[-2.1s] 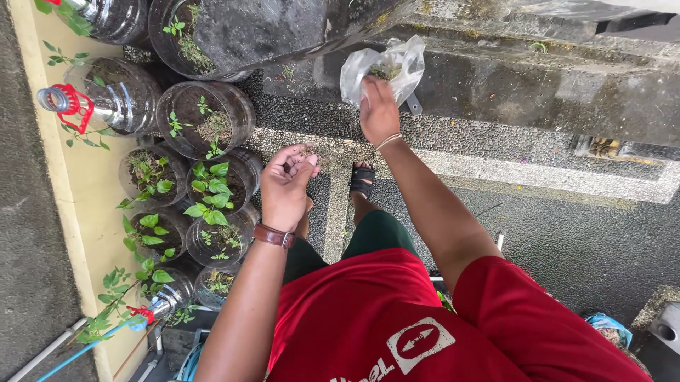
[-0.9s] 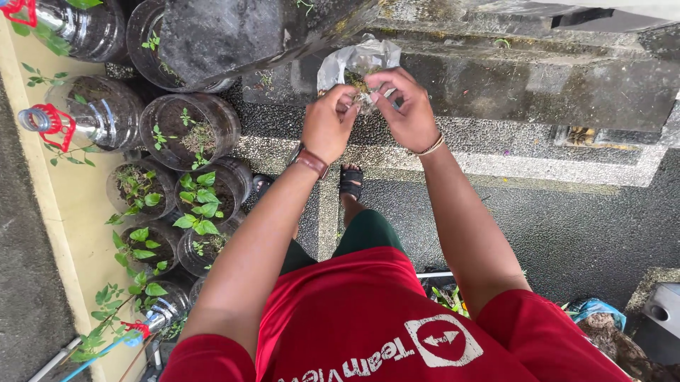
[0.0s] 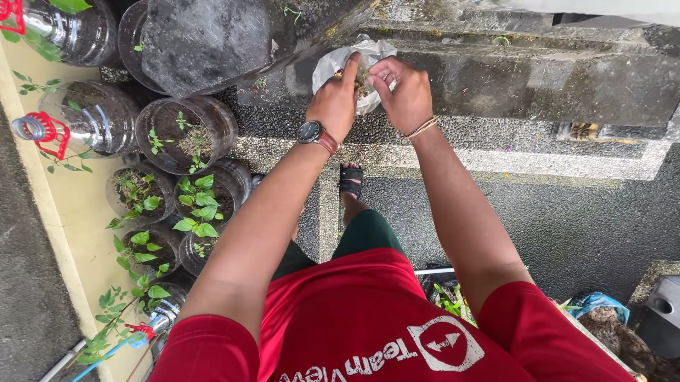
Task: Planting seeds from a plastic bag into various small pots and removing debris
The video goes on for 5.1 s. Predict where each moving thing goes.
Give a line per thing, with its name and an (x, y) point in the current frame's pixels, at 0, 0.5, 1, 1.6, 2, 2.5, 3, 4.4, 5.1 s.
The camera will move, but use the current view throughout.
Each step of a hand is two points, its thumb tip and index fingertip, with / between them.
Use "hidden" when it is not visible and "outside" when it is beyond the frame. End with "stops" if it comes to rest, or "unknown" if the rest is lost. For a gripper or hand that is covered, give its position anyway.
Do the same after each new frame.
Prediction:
small clump of dried seeds and plant bits: (360, 85) (347, 93) (348, 90) (343, 90) (345, 89) (338, 92) (341, 92) (352, 79) (337, 93)
left hand: (346, 91)/(356, 53) (346, 103)/(341, 63) (346, 99)/(343, 60) (342, 98)/(335, 60) (344, 98)/(339, 58) (339, 100)/(333, 68) (343, 95)/(334, 75) (352, 84)/(349, 68) (342, 96)/(340, 86)
right hand: (369, 77)/(370, 72) (370, 71)/(368, 66) (354, 87)/(355, 86) (366, 76)/(353, 69) (347, 87)/(348, 86) (363, 69)/(363, 67) (369, 79)/(364, 74) (386, 84)/(386, 87) (389, 75)/(386, 73)

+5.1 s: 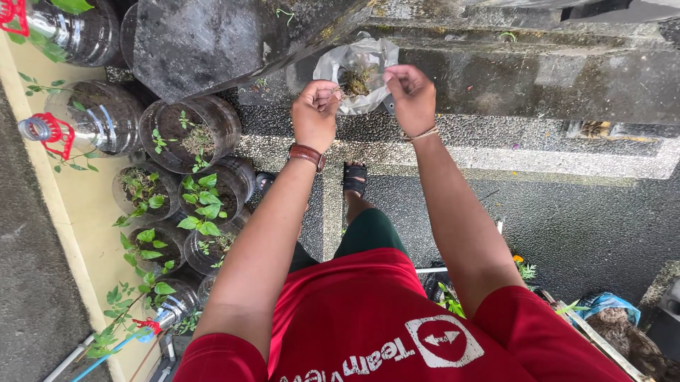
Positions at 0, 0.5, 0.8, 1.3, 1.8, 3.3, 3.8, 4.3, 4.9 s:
small clump of dried seeds and plant bits: (335, 94) (362, 80) (366, 82) (363, 75) (348, 85) (184, 183) (183, 177) (184, 176) (191, 174)
left hand: (339, 97)/(337, 87) (359, 83)/(355, 74) (363, 81)/(359, 71) (357, 73)/(358, 68) (345, 89)/(350, 82) (191, 173)/(188, 165) (190, 168)/(187, 160) (192, 168)/(187, 159) (199, 167)/(198, 159)
right hand: (386, 76)/(384, 74) (366, 89)/(368, 88) (371, 89)/(374, 90) (387, 92)/(387, 93) (375, 78)/(375, 72) (224, 108)/(219, 101) (225, 103)/(226, 102) (214, 107)/(214, 105) (212, 99)/(211, 101)

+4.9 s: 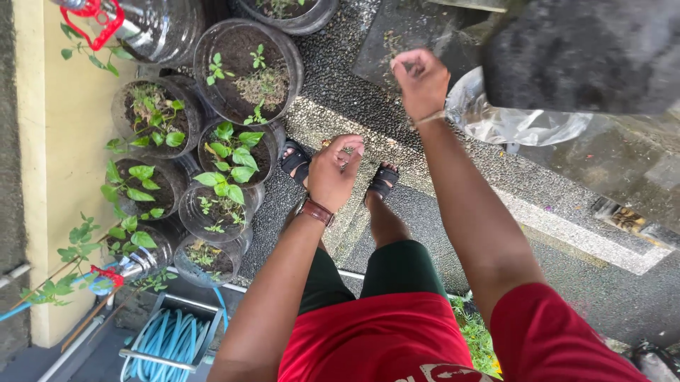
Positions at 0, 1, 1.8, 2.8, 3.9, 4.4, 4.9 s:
small clump of dried seeds and plant bits: (344, 155) (476, 192) (363, 167) (343, 155) (373, 159) (458, 180) (464, 189)
left hand: (361, 151)/(362, 139) (491, 191)/(504, 177) (379, 162)/(378, 149) (358, 152)/(357, 136) (389, 159)/(391, 141) (474, 183)/(481, 168) (480, 190)/(485, 177)
right hand: (397, 60)/(397, 63) (624, 136)/(632, 128) (390, 78)/(388, 73) (396, 52)/(394, 58) (437, 66)/(442, 64) (613, 134)/(629, 139) (619, 126)/(625, 126)

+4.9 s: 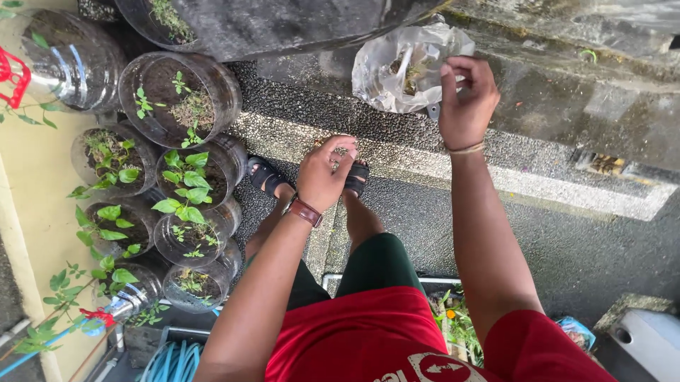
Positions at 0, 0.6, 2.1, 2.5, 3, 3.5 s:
small clump of dried seeds and plant bits: (338, 156) (261, 161) (223, 156) (238, 151) (318, 142) (306, 149)
left hand: (352, 154)/(354, 140) (275, 158)/(273, 142) (233, 149)/(236, 138) (250, 150)/(249, 134) (331, 143)/(335, 125) (318, 140)/(320, 128)
right hand: (447, 64)/(450, 62) (268, 73)/(268, 70) (267, 49)/(261, 48) (276, 82)/(272, 78) (428, 48)/(431, 43) (353, 99)/(353, 97)

